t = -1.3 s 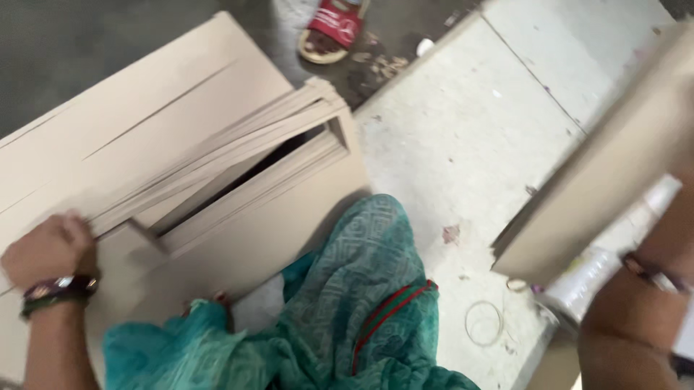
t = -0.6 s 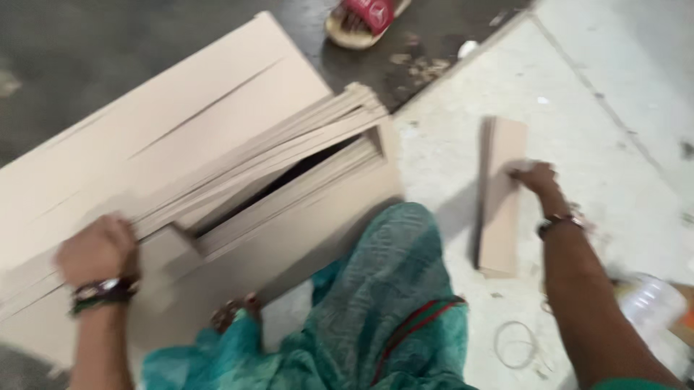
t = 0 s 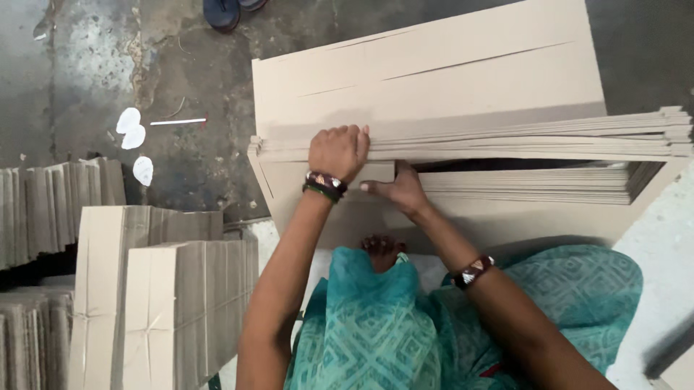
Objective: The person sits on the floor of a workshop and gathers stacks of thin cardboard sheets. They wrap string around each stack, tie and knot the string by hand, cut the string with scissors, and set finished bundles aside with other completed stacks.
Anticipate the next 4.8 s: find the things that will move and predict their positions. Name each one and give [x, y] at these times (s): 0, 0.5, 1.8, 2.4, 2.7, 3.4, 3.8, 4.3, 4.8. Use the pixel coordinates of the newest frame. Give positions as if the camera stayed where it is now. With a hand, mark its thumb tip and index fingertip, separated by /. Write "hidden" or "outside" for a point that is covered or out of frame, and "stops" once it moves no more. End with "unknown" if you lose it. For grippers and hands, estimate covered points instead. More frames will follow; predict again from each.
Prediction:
stack of short cardboard strips: [352, 182] [350, 197] [374, 204] [464, 260] outside outside stops
stack of large die-cut cardboard frames: [466, 179] [454, 182] [463, 167] [465, 161] [443, 181] [472, 223] [427, 200] [394, 174] [388, 210]
left hand: [366, 129]/[353, 141] [392, 160]/[392, 146] [366, 164]/[348, 149] [364, 150]/[350, 129] [348, 161]/[343, 151] [309, 213]/[301, 200] [294, 196]/[294, 173] [491, 230]/[500, 190] [480, 233]/[477, 217]
right hand: [368, 184]/[379, 158] [352, 210]/[365, 192] [395, 234]/[404, 214] [527, 304]/[542, 275] outside [683, 240]/outside [643, 223]/[679, 201] [662, 206]/[681, 194] [632, 217]/[642, 213]

